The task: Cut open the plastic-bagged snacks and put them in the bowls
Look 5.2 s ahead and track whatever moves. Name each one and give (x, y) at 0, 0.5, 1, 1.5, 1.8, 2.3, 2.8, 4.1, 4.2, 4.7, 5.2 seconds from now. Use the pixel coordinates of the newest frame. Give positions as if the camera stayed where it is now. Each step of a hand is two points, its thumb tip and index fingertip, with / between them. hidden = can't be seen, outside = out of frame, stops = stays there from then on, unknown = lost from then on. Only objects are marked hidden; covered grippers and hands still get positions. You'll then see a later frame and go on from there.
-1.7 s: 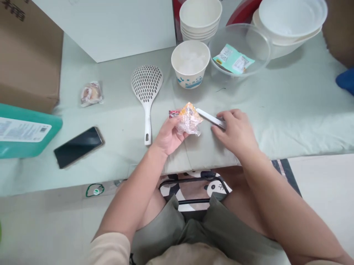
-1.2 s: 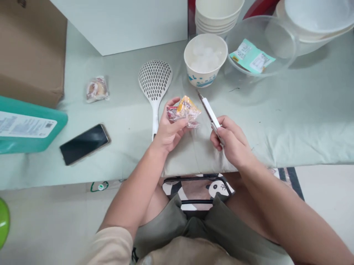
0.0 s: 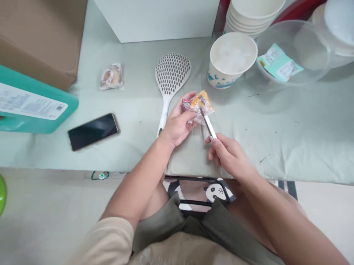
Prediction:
white utility knife: (210, 128) (211, 141) (240, 134) (229, 125) (230, 131) stops
clear plastic wrap: (199, 107) (197, 118) (195, 116) (202, 119) (205, 122) (218, 121) (199, 131) (209, 137) (209, 137) (212, 137) (217, 133)
bunch of yellow and red wrapped snacks: (199, 103) (198, 116) (194, 112) (201, 115) (205, 121) (203, 119) (200, 118) (213, 135) (213, 135) (216, 134) (222, 129)
left hand: (198, 112)/(195, 94) (197, 122)/(196, 104) (191, 119)/(191, 102) (205, 123)/(200, 104) (213, 132)/(208, 111) (203, 127)/(199, 108) (198, 111)/(198, 110) (208, 115)/(210, 119) (207, 114)/(209, 118) (213, 130)/(201, 117) (208, 131)/(204, 136)
right hand: (209, 138)/(205, 145) (210, 147)/(207, 142) (236, 140)/(230, 135) (223, 132)/(227, 122) (215, 133)/(216, 136) (243, 120)/(251, 125) (204, 157)/(209, 151) (215, 133)/(214, 130) (213, 132)/(213, 129) (213, 132)/(214, 123) (218, 128)/(221, 121)

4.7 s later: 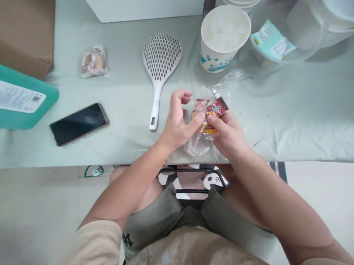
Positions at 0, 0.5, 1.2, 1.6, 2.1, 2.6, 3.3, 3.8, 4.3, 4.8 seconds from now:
clear plastic wrap: (206, 121) (210, 117) (203, 126) (197, 125) (195, 121) (195, 128) (199, 118) (204, 125) (196, 126) (199, 129)
bunch of yellow and red wrapped snacks: (209, 116) (215, 111) (210, 117) (203, 121) (198, 121) (197, 119) (197, 120) (197, 123) stops
left hand: (206, 113)/(193, 100) (201, 116)/(198, 120) (199, 113)/(189, 107) (182, 95)/(177, 104) (192, 100)/(184, 110) (190, 102)/(182, 108) (178, 101)/(175, 106) (198, 125)/(201, 114) (183, 141)/(190, 144) (174, 157)/(173, 165)
right hand: (205, 114)/(207, 108) (211, 110)/(214, 105) (207, 116)/(215, 110) (205, 125)/(209, 107) (192, 132)/(198, 125) (202, 128)/(203, 130) (230, 121)/(228, 122) (222, 134)/(209, 125) (219, 141)/(210, 138) (233, 154)/(229, 154)

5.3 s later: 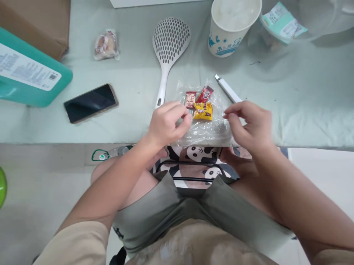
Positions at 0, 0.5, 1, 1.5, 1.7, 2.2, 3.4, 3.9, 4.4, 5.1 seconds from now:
bunch of yellow and red wrapped snacks: (200, 104) (202, 100) (203, 101) (201, 103) (198, 105) (203, 99) (215, 89) (214, 91) (238, 80) (270, 63)
left hand: (187, 114)/(183, 122) (192, 101)/(199, 94) (192, 106)/(198, 93) (190, 104)/(197, 88) (188, 106)/(196, 89) (190, 101)/(196, 92) (200, 89)/(208, 80) (209, 98)/(211, 89) (202, 102)/(211, 89) (219, 76)/(227, 70)
right hand: (232, 116)/(226, 117) (212, 110)/(207, 106) (217, 104)/(220, 79) (207, 112)/(195, 96) (202, 116)/(191, 99) (208, 108)/(201, 92) (213, 95)/(218, 80) (204, 102)/(213, 74) (221, 83)/(229, 71) (253, 60)/(263, 59)

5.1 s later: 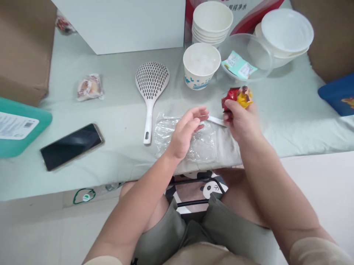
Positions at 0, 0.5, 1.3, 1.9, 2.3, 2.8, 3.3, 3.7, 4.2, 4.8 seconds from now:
clear plastic wrap: (189, 140) (189, 140) (194, 139) (190, 117) (194, 110) (208, 112) (216, 112) (216, 111) (210, 115) (209, 113)
bunch of yellow and red wrapped snacks: (238, 99) (250, 67) stops
left hand: (200, 118)/(206, 108) (193, 109)/(205, 105) (183, 119)/(190, 113) (161, 94)/(157, 100) (160, 91)/(155, 100) (196, 114)/(188, 110) (198, 121)/(181, 125) (193, 115)/(179, 115) (178, 107)/(169, 107) (178, 100)/(169, 105)

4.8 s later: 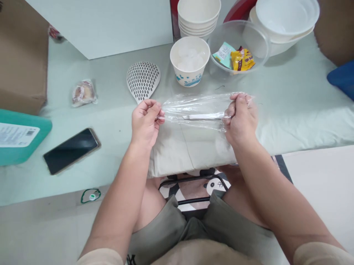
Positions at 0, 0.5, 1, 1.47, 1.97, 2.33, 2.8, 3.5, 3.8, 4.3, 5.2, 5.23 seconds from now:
clear plastic wrap: (197, 112) (202, 114) (196, 122) (194, 112) (190, 107) (182, 111) (189, 114) (186, 107) (189, 105) (189, 109) stops
left hand: (165, 100)/(156, 106) (160, 101)/(166, 100) (173, 110)/(173, 119) (164, 101)/(161, 107) (152, 98)/(156, 102) (160, 107)/(152, 98) (160, 100)/(153, 95) (159, 99)/(149, 95) (156, 98)/(148, 94) (164, 107)/(157, 105) stops
right hand: (246, 82)/(232, 101) (234, 86)/(233, 104) (226, 87)/(220, 108) (235, 84)/(226, 103) (228, 98)/(232, 86) (213, 110)/(215, 107) (220, 98)/(224, 101) (210, 105)/(220, 109) (217, 101)/(226, 104) (215, 104)/(212, 105) stops

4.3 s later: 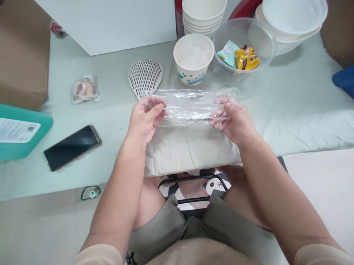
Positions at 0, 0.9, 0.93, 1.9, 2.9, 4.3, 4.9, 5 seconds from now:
clear plastic wrap: (191, 107) (191, 108) (191, 108) (185, 110) (185, 128) (172, 122) (194, 128) (194, 129)
left hand: (166, 105)/(159, 103) (166, 107)/(162, 105) (164, 106)/(160, 105) (163, 110)/(151, 99) (177, 112)/(170, 103) (156, 96)/(144, 91) (194, 130)/(192, 116) (192, 125)/(191, 120)
right hand: (218, 103)/(215, 104) (215, 105)/(216, 105) (216, 105)/(217, 105) (212, 116)/(210, 104) (186, 141)/(187, 143) (193, 150)/(187, 159) (196, 143)/(183, 141) (198, 141)/(181, 136)

